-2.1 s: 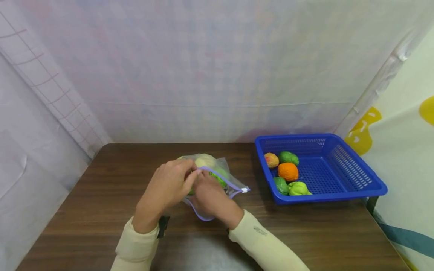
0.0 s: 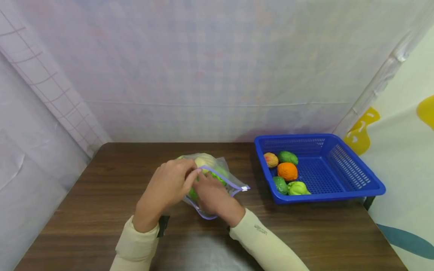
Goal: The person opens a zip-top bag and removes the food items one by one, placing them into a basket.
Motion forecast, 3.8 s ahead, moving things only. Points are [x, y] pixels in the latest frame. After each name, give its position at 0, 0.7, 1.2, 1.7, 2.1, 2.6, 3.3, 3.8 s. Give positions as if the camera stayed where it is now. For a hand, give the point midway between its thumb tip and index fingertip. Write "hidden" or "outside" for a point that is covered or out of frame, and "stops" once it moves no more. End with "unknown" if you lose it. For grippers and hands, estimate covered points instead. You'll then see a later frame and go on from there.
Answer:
bumpy green custard apple: [196, 191] [198, 192] [201, 194] [203, 197] [206, 198] [210, 197] [239, 174] [261, 159]
right hand: [193, 187] [193, 189] [196, 191] [198, 199] [200, 201] [206, 202] [236, 178] [255, 159]

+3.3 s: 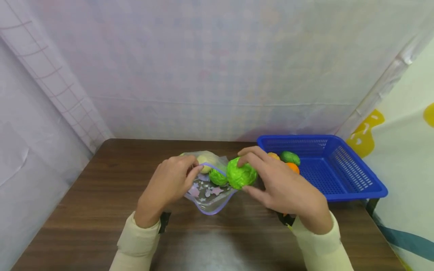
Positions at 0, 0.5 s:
bumpy green custard apple: [241, 173] [264, 159]
right hand: [238, 177] [258, 158]

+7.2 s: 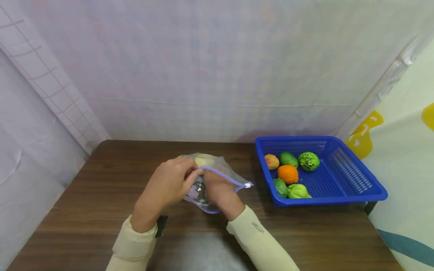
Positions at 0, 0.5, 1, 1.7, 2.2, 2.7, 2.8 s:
bumpy green custard apple: hidden [206, 185] [203, 189] [201, 192] [211, 200] [234, 179] [240, 175]
right hand: [205, 183] [204, 184] [199, 186] [198, 190] [205, 198] [230, 180] [234, 175]

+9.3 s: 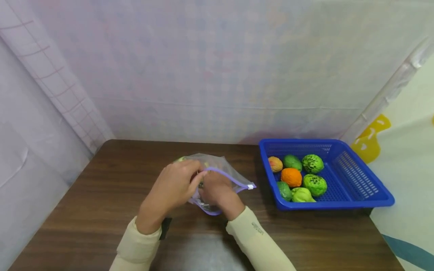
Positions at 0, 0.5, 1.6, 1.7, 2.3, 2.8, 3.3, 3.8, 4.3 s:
pale yellow pear: hidden hidden [205, 185] [205, 186] [206, 188] [206, 195] [207, 200] [209, 203] [217, 201]
right hand: [200, 184] [201, 187] [206, 189] [205, 190] [201, 188] [203, 194] [199, 200] [202, 206] [208, 201]

